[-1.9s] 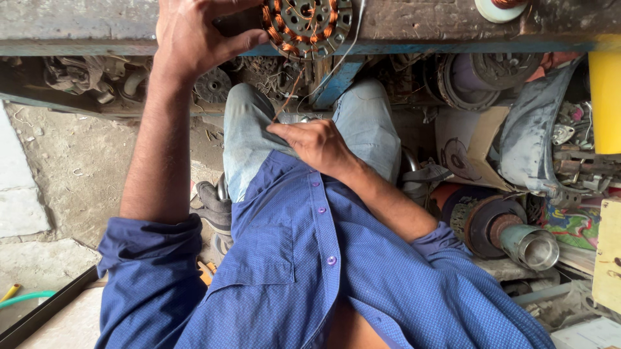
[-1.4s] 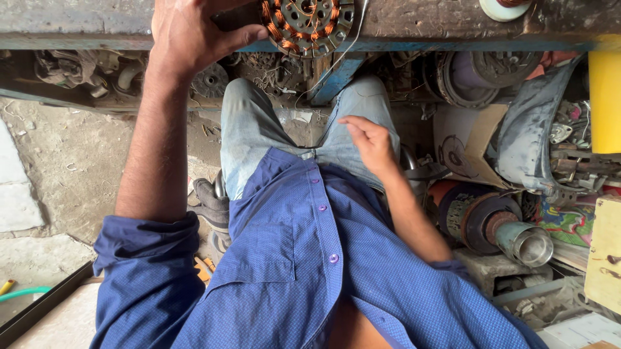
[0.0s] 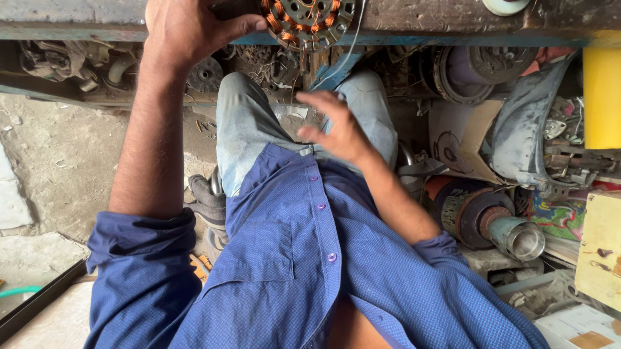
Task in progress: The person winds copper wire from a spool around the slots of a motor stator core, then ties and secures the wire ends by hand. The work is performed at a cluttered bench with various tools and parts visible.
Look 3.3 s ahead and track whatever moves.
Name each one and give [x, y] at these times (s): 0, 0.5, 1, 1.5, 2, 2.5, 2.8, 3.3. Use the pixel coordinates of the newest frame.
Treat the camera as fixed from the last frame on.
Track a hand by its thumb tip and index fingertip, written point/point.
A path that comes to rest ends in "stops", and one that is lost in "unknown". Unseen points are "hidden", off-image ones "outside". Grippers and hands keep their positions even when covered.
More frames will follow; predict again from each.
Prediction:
thin loose copper wire strand: [295, 82] [295, 64] [324, 78] [313, 78] [298, 92] [337, 85] [362, 71] [279, 104]
right hand: [302, 127]/[300, 98] [295, 70]/[288, 87] [343, 89]/[340, 108] [327, 108]/[320, 128] [293, 121]/[295, 134] [355, 113]/[350, 127] [392, 108]/[376, 124] [273, 144]/[267, 152]

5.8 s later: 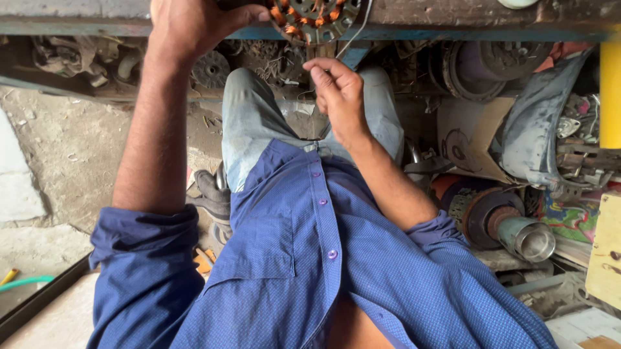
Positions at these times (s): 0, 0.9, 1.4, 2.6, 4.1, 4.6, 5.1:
thin loose copper wire strand: [314, 56] [311, 93] [258, 97] [315, 65] [263, 45] [186, 136] [236, 216]
left hand: [258, 23]/outside [261, 37]/outside [257, 41]/outside outside [203, 0]/outside unknown
right hand: [315, 73]/[306, 70] [328, 121]/[321, 120] [260, 132]/[248, 124] [358, 128]/[355, 125] outside [381, 115]/[380, 112] [302, 125]/[307, 109]

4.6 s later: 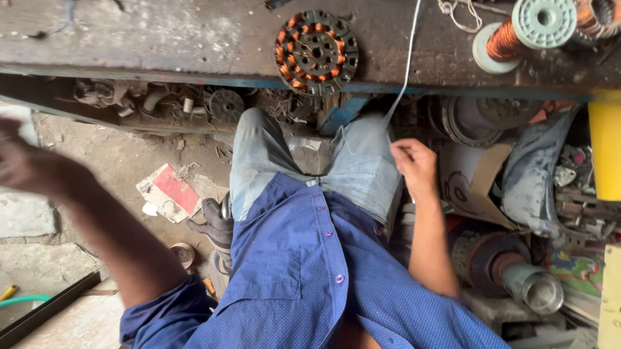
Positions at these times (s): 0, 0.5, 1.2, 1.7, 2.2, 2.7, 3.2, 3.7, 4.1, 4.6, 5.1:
white spool of copper wire: [519, 35] [519, 35] [528, 26] [535, 19] [432, 130] [473, 100] [415, 178] [393, 183] [474, 163] [424, 180] [405, 143]
thin loose copper wire strand: [209, 160] [254, 240] [186, 145] [292, 141] [344, 135] [401, 128] [394, 117] [390, 146] [410, 129] hidden hidden
right hand: [394, 148]/[393, 145] [320, 155]/[325, 141] unknown

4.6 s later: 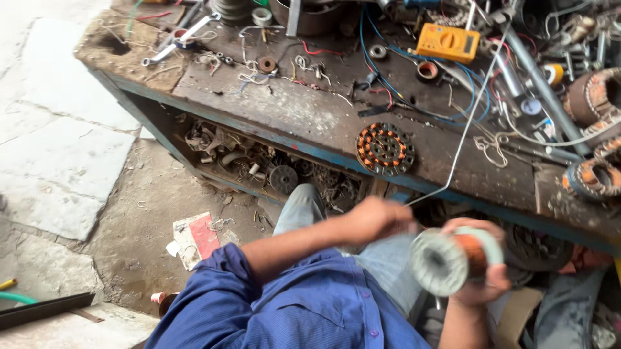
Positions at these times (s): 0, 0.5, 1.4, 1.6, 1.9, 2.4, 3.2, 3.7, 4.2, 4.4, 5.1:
white spool of copper wire: [456, 259] [448, 226] [441, 222] [385, 250] [421, 224] [397, 285] [415, 237] [401, 264] [421, 259] [426, 235] [416, 239]
thin loose copper wire strand: hidden hidden hidden hidden hidden [347, 175] hidden hidden hidden hidden [395, 216]
left hand: [415, 237]/[411, 231] [401, 258]/[392, 252] [397, 260]/[383, 253] [389, 232]/[375, 227] [398, 261]/[385, 253] [396, 233]/[382, 229] [397, 261]/[389, 254] [400, 238]/[384, 233] [400, 244]/[388, 240] [401, 280]/[387, 273] [398, 221]/[402, 208]
right hand: [485, 262]/[464, 225] [457, 243]/[459, 212] [469, 238]/[454, 206] [413, 251]/[406, 218] [434, 236]/[438, 211] [417, 267]/[396, 241] [437, 250]/[434, 227] [433, 252]/[415, 225] [465, 252]/[431, 227] [463, 243]/[450, 219] [458, 240]/[430, 219]

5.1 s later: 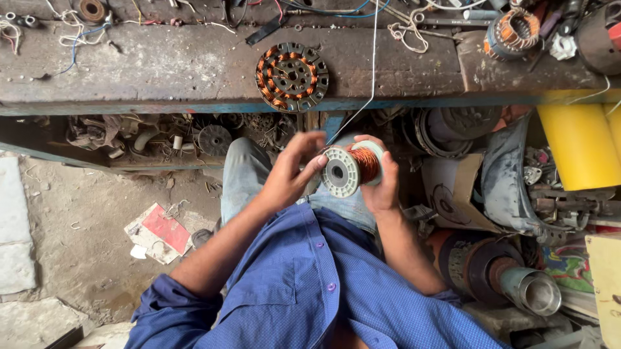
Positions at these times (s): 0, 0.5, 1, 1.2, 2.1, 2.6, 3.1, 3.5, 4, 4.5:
white spool of copper wire: [352, 167] [353, 170] [359, 158] [355, 168] [463, 73] [443, 50] [445, 69] stops
thin loose copper wire strand: [322, 152] [315, 184] hidden hidden hidden hidden hidden hidden hidden hidden
left hand: [325, 159]/[326, 142] [318, 173]/[323, 170] [335, 195]/[336, 190] [323, 193]/[322, 187] [333, 259]/[332, 248] [309, 157]/[300, 155] [289, 97]/[287, 92] [280, 105]/[274, 107] [239, 55]/[229, 67] [238, 53]/[226, 69]
right hand: [392, 152]/[361, 138] [381, 149]/[349, 150] [358, 166]/[366, 137] [338, 184]/[340, 151] [442, 82]/[482, 57] [436, 62]/[484, 25] [425, 105]/[485, 85] [429, 105]/[488, 82] [357, 107]/[370, 92] [283, 91]/[278, 81]

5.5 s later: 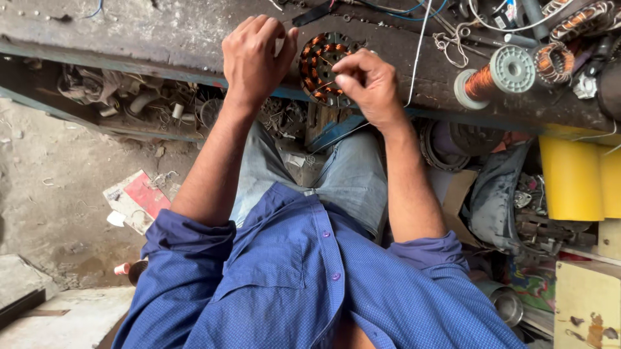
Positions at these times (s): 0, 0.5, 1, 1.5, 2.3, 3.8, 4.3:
left hand: [295, 31]/[276, 43] [325, 68]/[306, 34] [327, 73]/[336, 60] [332, 75]/[333, 67] [328, 72]/[328, 64] [326, 67]/[324, 62] [327, 67]/[324, 59]
right hand: [341, 77]/[340, 72] [353, 56]/[351, 56] [351, 72]/[349, 71] [343, 75]/[345, 67] [350, 66]/[356, 62] [345, 62]/[347, 59] [337, 66]/[338, 67]

